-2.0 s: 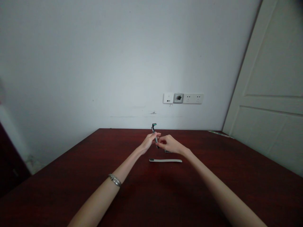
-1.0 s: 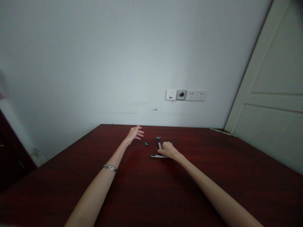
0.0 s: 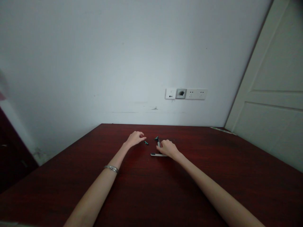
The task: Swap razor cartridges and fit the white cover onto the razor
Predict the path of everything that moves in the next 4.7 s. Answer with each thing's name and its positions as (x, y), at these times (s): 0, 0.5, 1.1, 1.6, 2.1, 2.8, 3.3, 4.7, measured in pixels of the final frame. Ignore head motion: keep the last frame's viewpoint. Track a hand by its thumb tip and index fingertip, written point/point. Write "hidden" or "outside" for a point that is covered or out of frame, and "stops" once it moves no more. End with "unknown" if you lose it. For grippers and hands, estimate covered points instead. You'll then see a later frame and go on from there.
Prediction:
green razor cartridge: (146, 143) (146, 142) (155, 130) (161, 132) (164, 128) (160, 130) (159, 135) (168, 143)
left hand: (146, 138)/(144, 137) (149, 145)/(148, 140) (156, 135)/(156, 125) (161, 135)/(164, 126) (159, 130)/(158, 127) (157, 132)/(158, 132) (156, 135)/(157, 136) (151, 138)/(151, 138)
right hand: (157, 146)/(161, 148) (171, 135)/(174, 140) (166, 130)/(166, 134) (162, 130)/(161, 133) (164, 128)/(163, 130) (164, 130)/(162, 125) (164, 136)/(162, 134) (172, 144)/(172, 144)

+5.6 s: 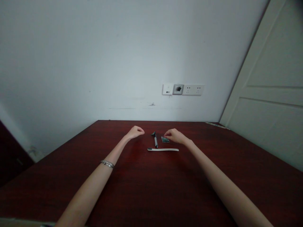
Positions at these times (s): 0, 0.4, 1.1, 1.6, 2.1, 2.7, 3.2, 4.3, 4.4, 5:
black and silver razor: (156, 141) (156, 141) (156, 141) (156, 141) (156, 141) (156, 141) (156, 140) (158, 139) (159, 139) (168, 133)
white toothbrush with dark bristles: (163, 149) (163, 149) (163, 150) (166, 148) (209, 140) (218, 145) stops
left hand: (144, 134)/(145, 134) (144, 135)/(144, 135) (142, 133)/(143, 132) (146, 136)/(147, 137) (155, 139)/(153, 141) (153, 139)/(152, 141) (155, 138)/(154, 140) (158, 138)/(156, 139) (159, 136)/(156, 138) (167, 130)/(165, 134)
right hand: (166, 137)/(164, 138) (166, 142)/(164, 144) (169, 150)/(167, 150) (173, 150)/(172, 149) (211, 143)/(211, 143) (218, 146)/(219, 147) (217, 142)/(220, 144) (196, 139)/(197, 141) (191, 140)/(191, 142) (166, 141)/(171, 145)

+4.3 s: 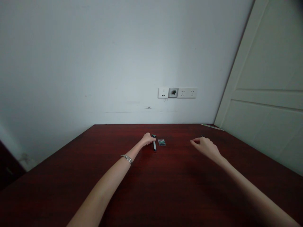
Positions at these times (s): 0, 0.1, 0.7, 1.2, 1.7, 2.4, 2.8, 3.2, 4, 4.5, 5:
black and silver razor: (154, 143) (155, 142) (163, 136) (184, 135) (204, 142) (202, 141) stops
green razor cartridge: (162, 144) (162, 144) (162, 144) (162, 144) (162, 144) (162, 144) (163, 143) (171, 147) (203, 139) (215, 143) (214, 143)
clear plastic cartridge case: (162, 143) (162, 143) (162, 143) (162, 143) (162, 143) (162, 142) (163, 142) (171, 146) (203, 138) (214, 141) (213, 142)
left hand: (155, 141)/(153, 142) (155, 139)/(153, 141) (163, 133)/(160, 137) (161, 133)/(159, 135) (161, 146)/(157, 135) (160, 146)/(160, 137) (161, 145)/(161, 137) (169, 150)/(170, 138) (163, 144)/(163, 136) (155, 144)/(155, 138) (153, 144)/(154, 140)
right hand: (191, 141)/(192, 143) (186, 142)/(187, 144) (162, 144)/(166, 147) (184, 141)/(188, 145) (204, 147)/(208, 150) (200, 142)/(204, 144) (188, 143)/(190, 145) (174, 153)/(171, 141) (205, 142)/(201, 135) (217, 147)/(212, 140) (217, 142)/(212, 137)

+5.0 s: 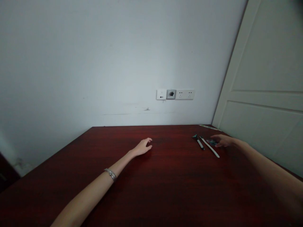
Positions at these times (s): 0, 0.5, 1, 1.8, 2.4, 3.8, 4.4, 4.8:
black and silver razor: (199, 143) (199, 143) (199, 143) (199, 143) (199, 141) (166, 134) (160, 136) (148, 140)
left hand: (152, 146)/(152, 141) (143, 146)/(142, 142) (142, 146)/(142, 143) (142, 146)/(143, 143) (142, 145)/(143, 143) (160, 133)/(159, 136) (163, 134)/(159, 139) (150, 138)/(147, 142)
right hand: (215, 143)/(210, 138) (179, 139)/(176, 131) (162, 151)/(161, 145) (164, 151)/(163, 146) (199, 143)/(200, 144) (167, 137)/(167, 137) (160, 141)/(161, 141) (173, 140)/(172, 142)

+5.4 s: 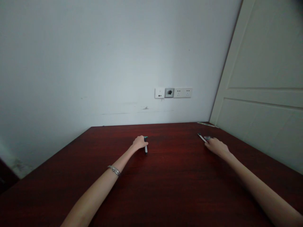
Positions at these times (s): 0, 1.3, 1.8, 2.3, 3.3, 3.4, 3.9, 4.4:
white toothbrush with dark bristles: (205, 142) (204, 141) (176, 143) (158, 146) (158, 149) stops
left hand: (147, 144)/(145, 144) (146, 138)/(143, 142) (145, 139)/(142, 145) (146, 143)/(144, 146) (148, 142)/(145, 147) (146, 140)/(143, 146) (143, 138)/(143, 143) (143, 138)/(142, 143)
right hand: (205, 143)/(208, 144) (202, 143)/(204, 145) (177, 144)/(176, 146) (159, 148)/(158, 149) (169, 140)/(169, 137) (180, 137)/(179, 132) (206, 141)/(210, 133) (207, 140)/(208, 132)

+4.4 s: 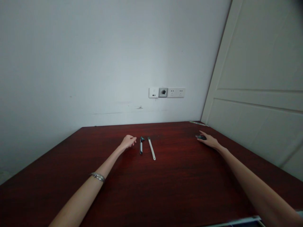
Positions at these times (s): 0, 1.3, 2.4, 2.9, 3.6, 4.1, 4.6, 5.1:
green razor cartridge: (202, 138) (158, 142) (157, 143) stops
clear plastic cartridge case: (201, 137) (157, 140) (156, 142) stops
left hand: (136, 138)/(135, 143) (130, 136)/(131, 142) (128, 139)/(129, 143) (128, 140)/(129, 144) (129, 140)/(129, 144) (129, 140)/(129, 145) (139, 141)/(136, 145) (143, 149)/(139, 147)
right hand: (198, 138)/(199, 131) (155, 145)/(156, 135) (153, 146)/(156, 137) (154, 146)/(156, 137) (158, 146)/(157, 137) (158, 147)/(157, 138) (162, 139)/(160, 135) (161, 140)/(159, 138)

